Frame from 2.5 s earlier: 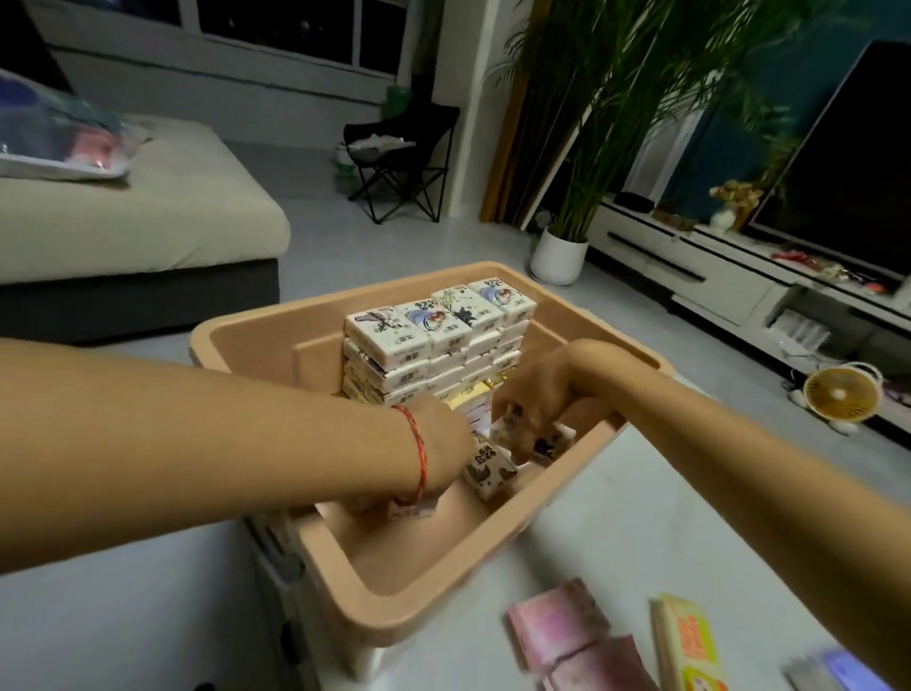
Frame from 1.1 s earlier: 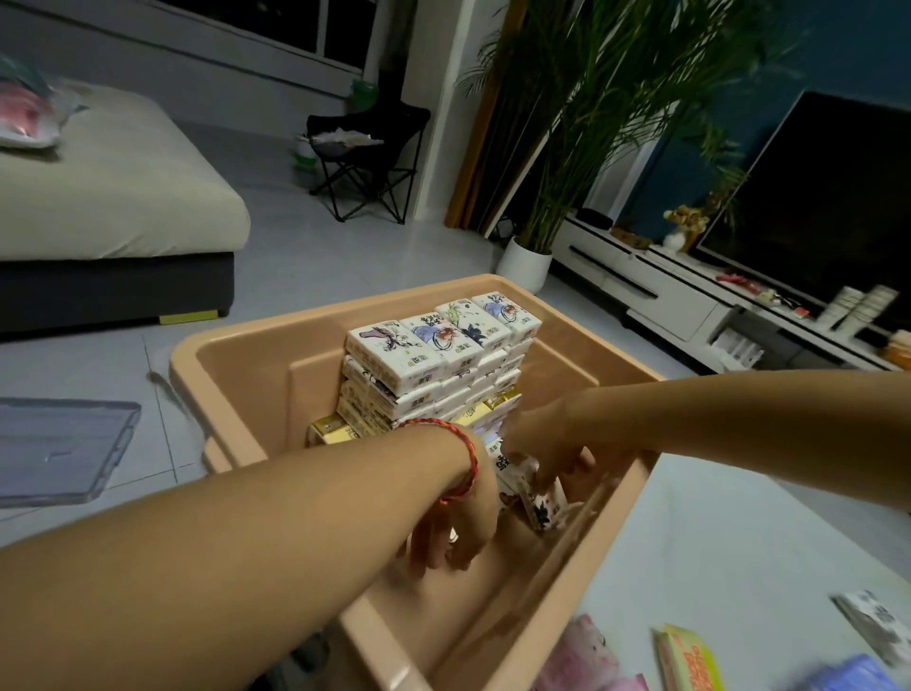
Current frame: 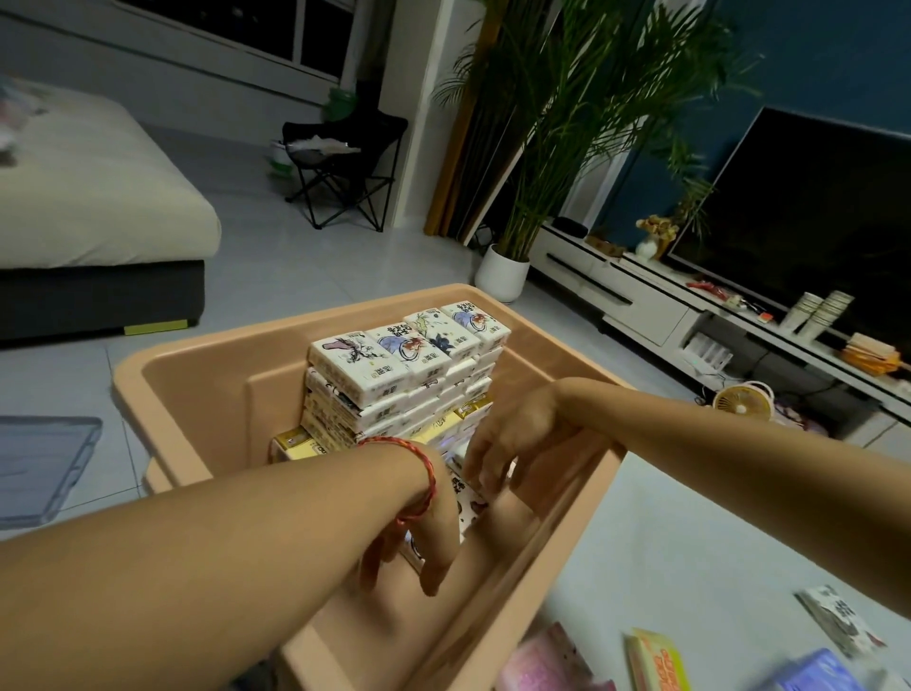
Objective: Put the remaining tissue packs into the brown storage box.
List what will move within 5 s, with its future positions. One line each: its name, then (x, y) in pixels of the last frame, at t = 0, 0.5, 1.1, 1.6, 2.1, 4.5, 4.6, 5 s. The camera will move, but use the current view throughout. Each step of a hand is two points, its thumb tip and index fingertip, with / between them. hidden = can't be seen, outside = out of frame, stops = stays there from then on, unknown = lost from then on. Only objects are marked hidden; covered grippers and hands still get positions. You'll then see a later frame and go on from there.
white printed pocket tissue pack: (419, 549) (421, 540) hidden hidden (570, 570) hidden (461, 492) (470, 476)
white pocket tissue pack with black print: (840, 620) (840, 620) (840, 620) (805, 589) (733, 300) hidden (492, 453) (537, 537)
left hand: (437, 547)/(406, 531) (416, 507)/(397, 520) (767, 689)/(790, 654) (785, 641)/(805, 617) (882, 272)/(739, 324) unknown
right hand: (493, 482)/(474, 483) (514, 428)/(511, 441) (860, 622)/(910, 613) (808, 595)/(850, 621) (668, 356)/(710, 283) unknown

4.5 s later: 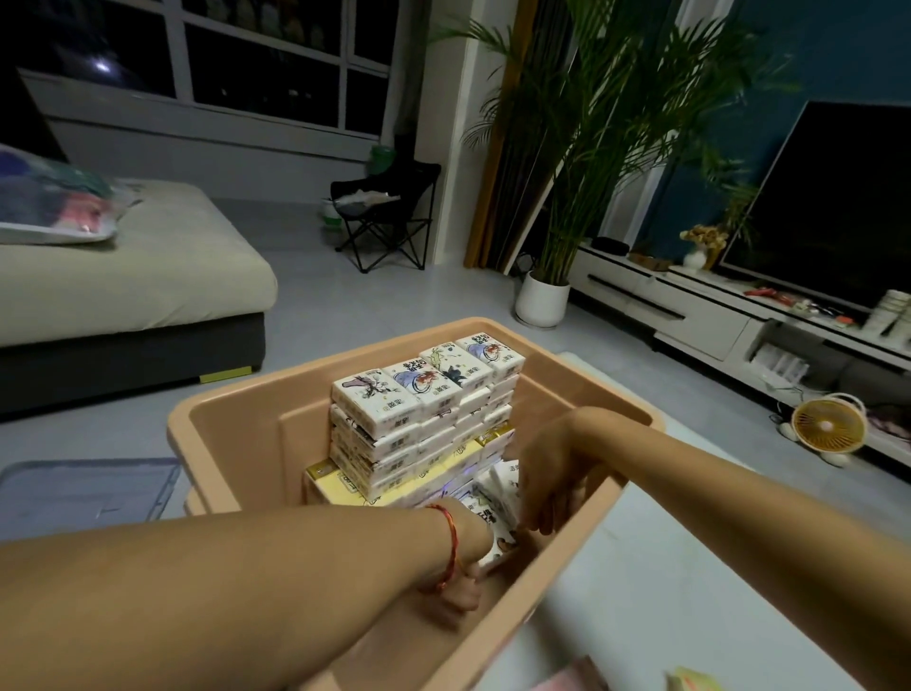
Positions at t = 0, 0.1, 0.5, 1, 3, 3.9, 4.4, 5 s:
white printed pocket tissue pack: hidden (485, 519) (487, 502) (490, 572) stops
white pocket tissue pack with black print: hidden (502, 477) (543, 558) stops
pale yellow pocket tissue pack: (636, 487) (636, 487) (636, 487) (636, 487) (542, 367) (453, 580) (441, 595) (423, 617)

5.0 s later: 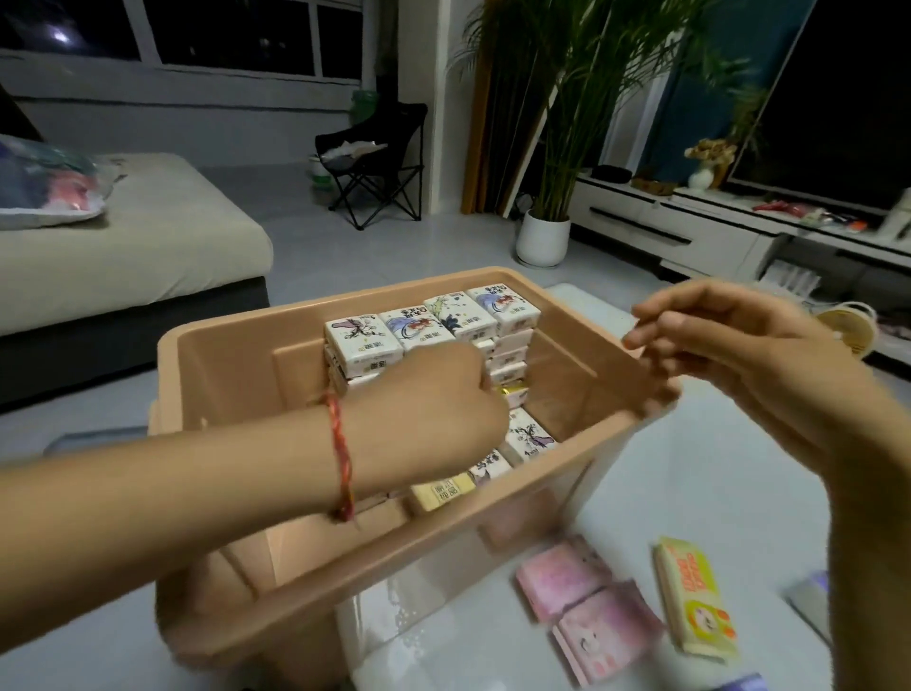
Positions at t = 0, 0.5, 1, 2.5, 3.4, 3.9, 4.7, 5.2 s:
long yellow and orange tissue pack: (695, 597) (706, 608) (572, 363) (466, 465) (453, 493) stops
pink tissue pack: (564, 576) (564, 576) (564, 576) (564, 576) (550, 596) (519, 386) (494, 429) (478, 459)
pink tissue pack: (608, 630) (608, 630) (608, 630) (608, 630) (608, 630) (608, 630) (608, 630) (697, 643)
left hand: (495, 384)/(498, 391) outside (455, 394)/(424, 432) (494, 402)/(511, 404) (461, 366)/(498, 366) (521, 325)/(499, 478) unknown
right hand: (667, 322)/(636, 313) (691, 628)/(716, 583) (561, 397)/(548, 336) (688, 474)/(685, 478) (556, 610)/(541, 541) (519, 413)/(497, 355) (585, 313)/(566, 304) (672, 657)/(720, 594)

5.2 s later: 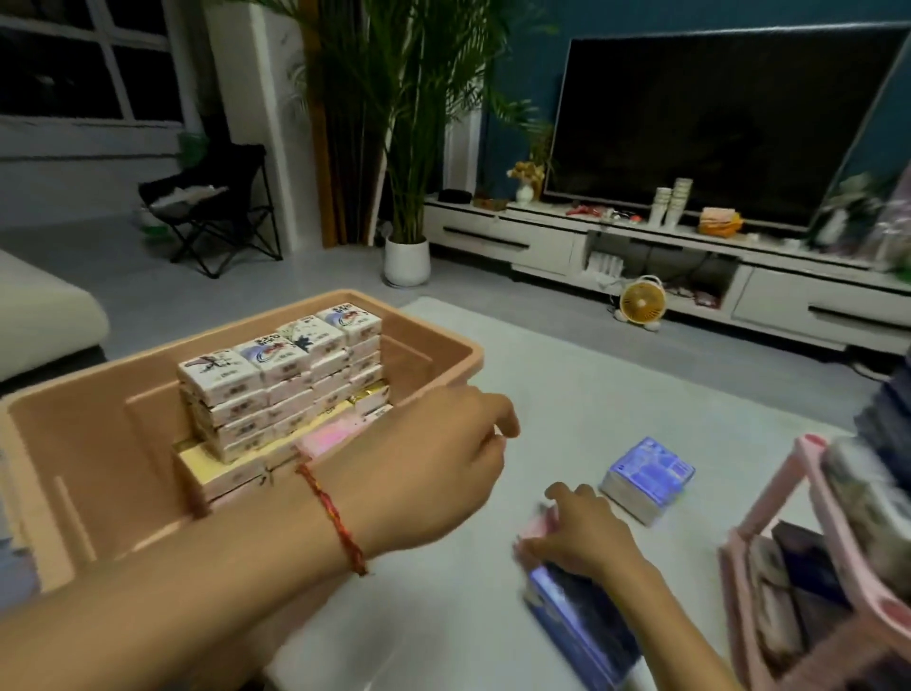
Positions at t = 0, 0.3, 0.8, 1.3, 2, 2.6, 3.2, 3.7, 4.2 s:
pink tissue pack: (537, 531) (574, 430) (289, 332) (347, 374) (384, 398) (364, 419) stops
blue floral tissue pack: (581, 624) (581, 624) hidden hidden hidden hidden (565, 597) (584, 525) (531, 419)
blue floral tissue pack: (648, 479) (648, 479) (648, 479) (648, 479) (648, 479) (648, 479) (648, 479) (648, 479) (633, 467)
left hand: (510, 408)/(537, 399) (422, 352)/(434, 368) (287, 337)/(313, 319) (351, 377)/(347, 366) (337, 440)/(332, 449) (338, 423)/(335, 422) (558, 503)/(575, 482) (588, 653)/(560, 399) (527, 507)/(500, 310)
right hand: (516, 544)/(544, 491) (523, 433)/(570, 367) (308, 318)/(306, 285) (354, 386)/(337, 359) (396, 431)/(403, 405) (366, 362)/(371, 364) (532, 624)/(569, 525) (607, 479)/(554, 475) (615, 430)/(641, 438)

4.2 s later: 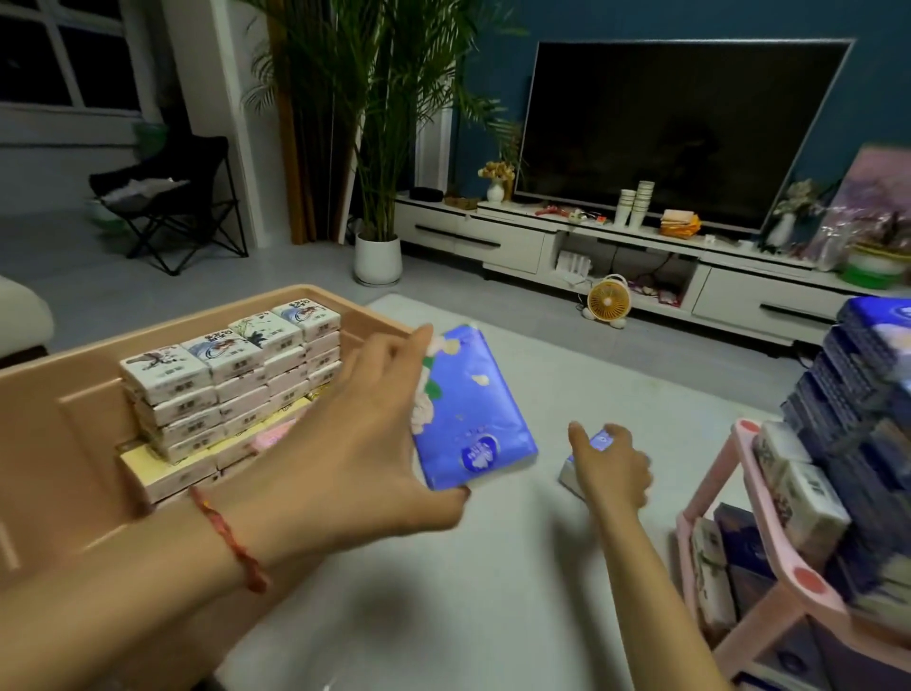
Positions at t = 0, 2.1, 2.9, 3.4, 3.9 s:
blue floral tissue pack: (467, 407) (191, 550) stops
blue floral tissue pack: (589, 459) (248, 395) (170, 505) (171, 511) (155, 512)
left hand: (468, 494)/(446, 303) (208, 466)/(202, 496) (106, 368)/(130, 387) (45, 385)/(78, 366) (32, 474)/outside
right hand: (570, 422)/(597, 430) (237, 409)/(248, 328) (179, 492)/(206, 470) (166, 550)/(239, 510) (273, 421)/(279, 428)

